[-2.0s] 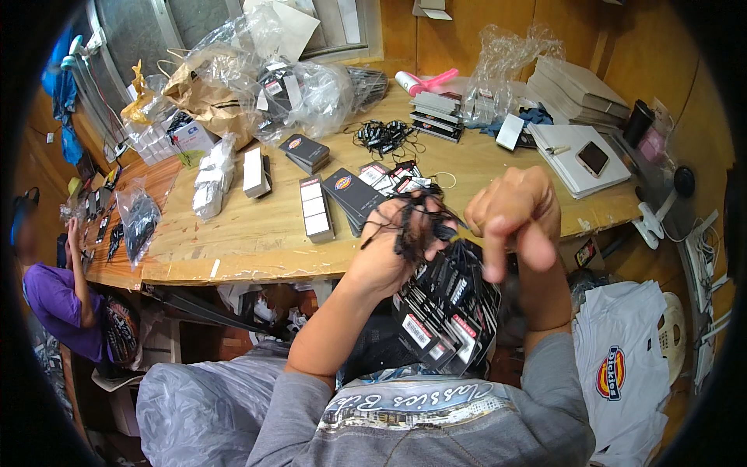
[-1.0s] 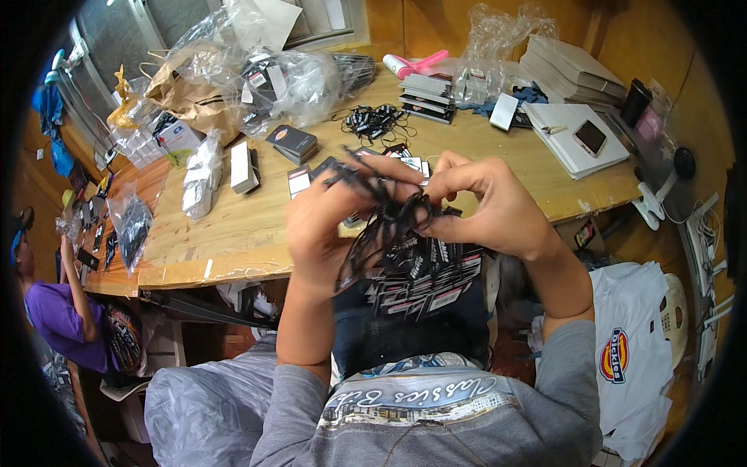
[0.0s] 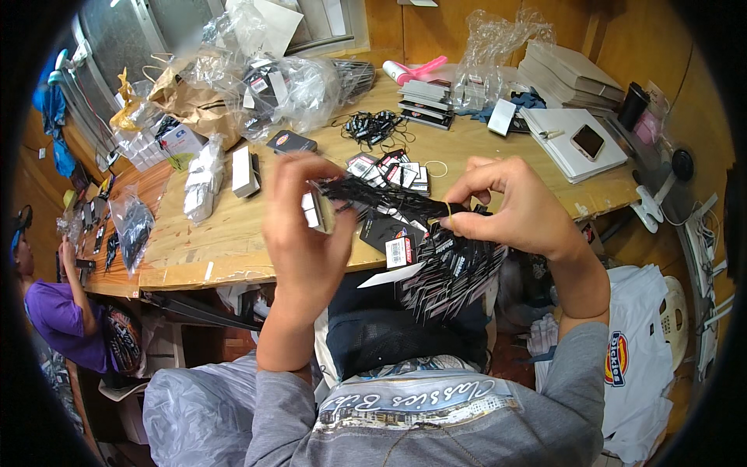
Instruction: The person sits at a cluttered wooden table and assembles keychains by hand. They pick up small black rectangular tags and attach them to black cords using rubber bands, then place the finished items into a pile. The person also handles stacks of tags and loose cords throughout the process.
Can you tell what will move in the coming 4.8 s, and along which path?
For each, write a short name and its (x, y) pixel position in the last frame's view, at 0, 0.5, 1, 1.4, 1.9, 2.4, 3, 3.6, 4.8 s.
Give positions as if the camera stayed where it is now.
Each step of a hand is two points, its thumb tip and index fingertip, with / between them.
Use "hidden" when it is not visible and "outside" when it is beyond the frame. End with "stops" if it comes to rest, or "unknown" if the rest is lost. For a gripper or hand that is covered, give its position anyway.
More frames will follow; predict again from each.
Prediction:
bundle of black and white tags on cords: (438, 248) (426, 303) (400, 301) (464, 215) (535, 157) (536, 154) (526, 151) stops
black Dickies logo tag: (339, 189) (339, 189) (339, 189) (339, 189) (339, 189) (339, 189) (339, 189) (339, 189) (300, 118)
long white label tag: (312, 210) (312, 210) (312, 210) (312, 210) (312, 210) (312, 210) (312, 210) (312, 210) (279, 99)
left hand: (336, 196)/(333, 171) (416, 264)/(412, 248) (412, 237)/(410, 227) (420, 205)/(407, 164) (366, 216)/(357, 194) (345, 211)/(339, 191) (280, 195)/(271, 179) (305, 210)/(290, 175) (283, 106)/(278, 102)
right hand: (452, 227)/(450, 208) (449, 238)/(449, 222) (467, 208)/(466, 192) (534, 117)/(508, 90) (566, 85)/(557, 83) (564, 108)/(564, 107) (566, 98)/(563, 86) (352, 186)/(326, 154) (364, 173)/(380, 158)

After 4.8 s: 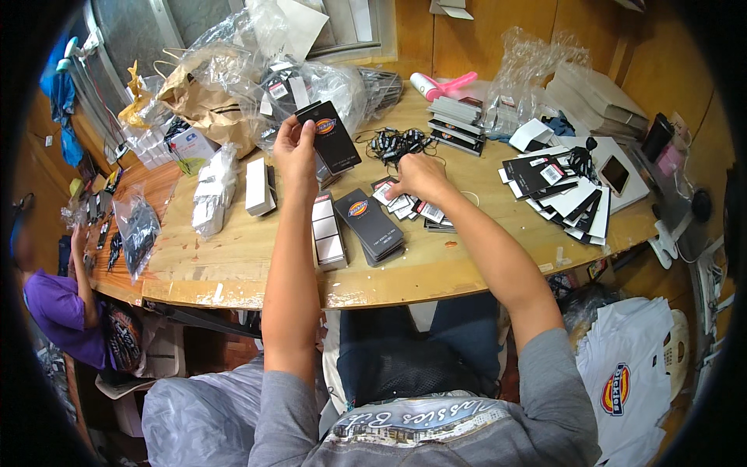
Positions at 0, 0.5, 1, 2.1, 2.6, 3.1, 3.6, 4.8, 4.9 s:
black Dickies logo tag: (330, 137) (349, 144) (357, 161) (358, 170) (374, 172) (360, 154) (353, 135) (367, 141) (367, 140)
long white label tag: (308, 112) (333, 115) (335, 123) (340, 127) (359, 129) (336, 130) hidden hidden hidden
small barcode tag: (386, 190) (391, 162) (360, 136) (361, 142) (383, 148) (374, 137) (372, 129) (373, 143) (373, 143)
black cord with plastic seal: hidden hidden (401, 153) (428, 113) (433, 108) (394, 122) (386, 130) stops
left hand: (310, 117)/(304, 112) (339, 128)/(335, 123) (346, 130)/(341, 123) (349, 135)/(350, 128) (369, 137)/(366, 130) (361, 134)/(343, 119) (363, 137)/(357, 124) stops
right hand: (392, 196)/(409, 181) (394, 151)/(395, 146) (407, 156)/(404, 151) (437, 113)/(435, 113) (472, 83)/(460, 78) (396, 121)/(394, 117) (384, 131)/(388, 132) stops

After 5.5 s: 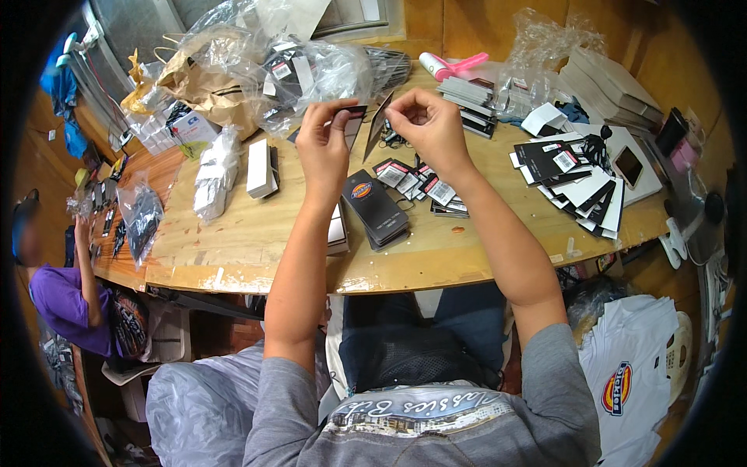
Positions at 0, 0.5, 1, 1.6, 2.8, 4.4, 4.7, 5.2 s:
black Dickies logo tag: (376, 126) (373, 119) (366, 143) (376, 146) (377, 158) (375, 168) (380, 162) (424, 125)
long white label tag: (351, 125) (357, 137) (363, 150) (352, 145) hidden hidden hidden hidden
small barcode tag: (378, 126) hidden hidden (389, 145) (387, 155) (380, 166) (384, 160) (422, 108)
black cord with plastic seal: (385, 112) (381, 119) (373, 124) (354, 123) (383, 119) (383, 133) (384, 134) (465, 84)
left hand: (347, 112)/(349, 102) (364, 117)/(366, 111) (360, 117)/(364, 116) (301, 102)/(307, 100) (373, 121)/(366, 111) (367, 133)/(376, 124) (368, 131)/(374, 124) (418, 116)/(419, 103)
right hand: (388, 114)/(393, 113) (387, 121)/(390, 120) (378, 129)/(382, 123) (398, 129)/(390, 123) (400, 116)/(396, 103) (392, 128)/(389, 121) (390, 128)/(388, 120) (490, 78)/(485, 67)

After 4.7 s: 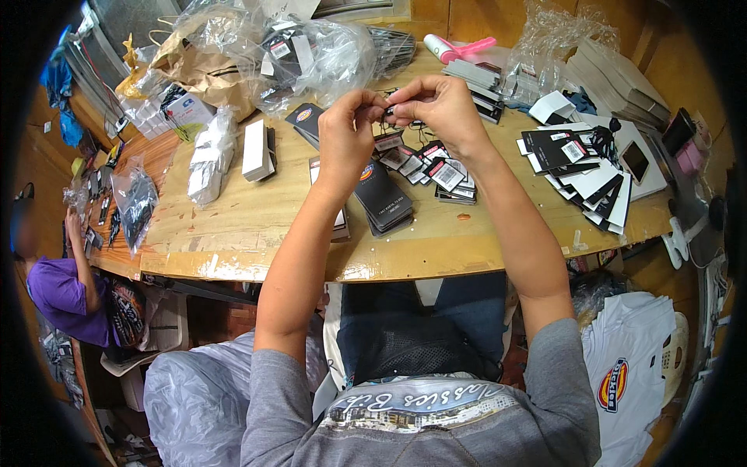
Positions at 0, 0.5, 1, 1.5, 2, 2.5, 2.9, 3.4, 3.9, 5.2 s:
black Dickies logo tag: (386, 142) (429, 106) (523, 210) (404, 116) (275, 245) (264, 230) stops
small barcode tag: (389, 141) (432, 87) (537, 211) (425, 115) (276, 244) stops
black cord with plastic seal: (389, 113) (478, 64) (561, 237) (502, 200) (289, 285) (285, 277) stops
black Dickies logo tag: (381, 193) (381, 193) (381, 193) (381, 193) (381, 193) (381, 193) (361, 148) (312, 136) (352, 127) (377, 145)
long white label tag: (328, 200) (328, 200) (328, 200) (328, 200) (328, 200) (328, 200) (313, 145) (290, 94) (340, 82) (357, 81)
small barcode tag: hidden hidden hidden hidden hidden hidden hidden (394, 156) (363, 100) (386, 103)
left hand: (372, 110)/(378, 104) (425, 96)/(426, 82) (531, 196)/(543, 202) (398, 95)/(417, 91) (276, 216)/(288, 213) (326, 194)/(312, 148) (307, 126)/(300, 112) (307, 105)/(311, 103) (352, 100)/(347, 96) (376, 105)/(380, 98)
right hand: (396, 108)/(394, 99) (505, 60)/(500, 48) (577, 240)/(578, 233) (533, 253)/(537, 240) (315, 323)/(316, 312) (391, 184)/(361, 150) (366, 118)/(364, 107) (398, 159)/(414, 142) (368, 74)/(375, 77) (506, 81)/(500, 76)

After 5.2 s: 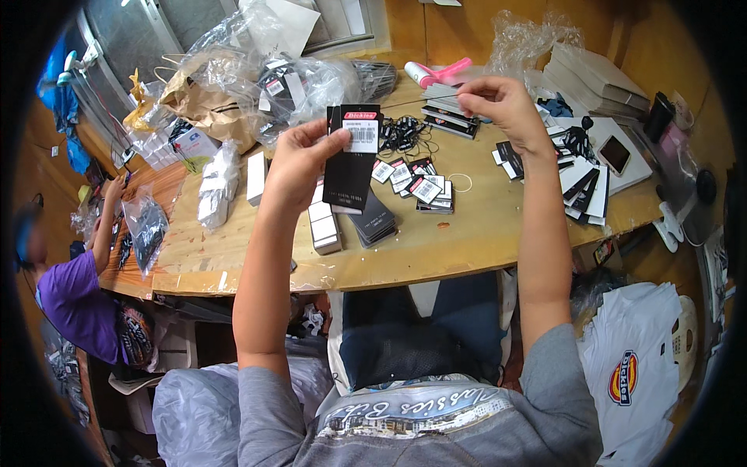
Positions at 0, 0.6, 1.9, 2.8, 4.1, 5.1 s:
black Dickies logo tag: (350, 166) (418, 277) (413, 281) (396, 280) (419, 286) (406, 300)
long white label tag: (331, 117) (404, 246) (410, 284) hidden (383, 282) (395, 313)
small barcode tag: (361, 132) (432, 256) hidden (408, 283) (423, 288) hidden
black cord with plastic seal: (430, 99) (469, 225) (430, 272) (422, 277) (423, 276) (418, 284)
left hand: (351, 134)/(356, 128) (417, 259)/(421, 242) (403, 291)/(418, 269) (392, 287)/(392, 272) (389, 277)/(388, 259) (403, 287)/(404, 282)
right hand: (461, 100)/(457, 95) (554, 182)/(538, 180) (436, 278)/(440, 273) (423, 281)/(431, 277) (430, 281)/(435, 279) (417, 293)/(425, 288)

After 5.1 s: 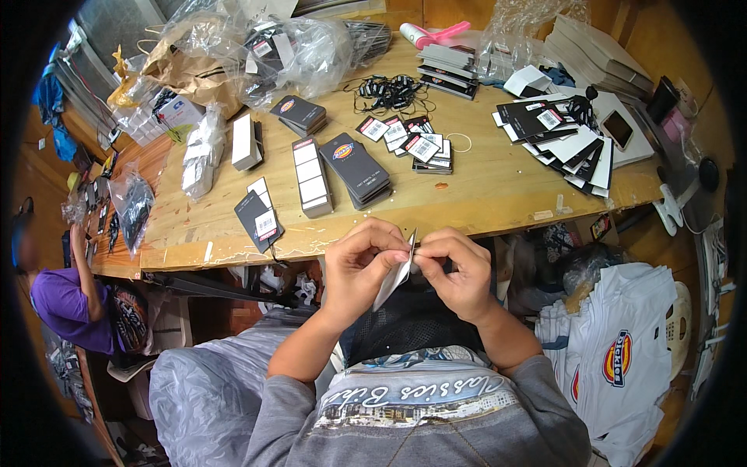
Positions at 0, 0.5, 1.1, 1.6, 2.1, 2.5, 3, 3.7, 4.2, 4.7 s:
black Dickies logo tag: (403, 266) (386, 260) (411, 265) (414, 283) (412, 287) (411, 294) (402, 271) (256, 221) stops
long white label tag: (391, 280) (384, 263) (403, 267) (410, 285) (406, 287) (404, 298) hidden hidden hidden hidden
black cord with plastic seal: (416, 248) (410, 252) (432, 249) (431, 255) (429, 264) (427, 269) (421, 267) (289, 265) (282, 269) (279, 260)
left hand: (399, 251)/(401, 245) (350, 245)/(349, 246) (387, 253)/(397, 241) (411, 261)/(405, 250) (415, 262)/(415, 252) (409, 273)/(411, 267) (404, 297)/(405, 247) (250, 215)/(269, 213) (260, 216)/(269, 214) (293, 172)/(285, 146)
right hand: (415, 258)/(424, 253) (449, 260)/(442, 251) (452, 260)/(453, 244) (440, 262)/(442, 243) (438, 265)/(442, 252) (438, 265)/(448, 260) (427, 271)/(433, 267) (319, 290)/(318, 284) (301, 307)/(299, 302) (352, 171)/(340, 145)

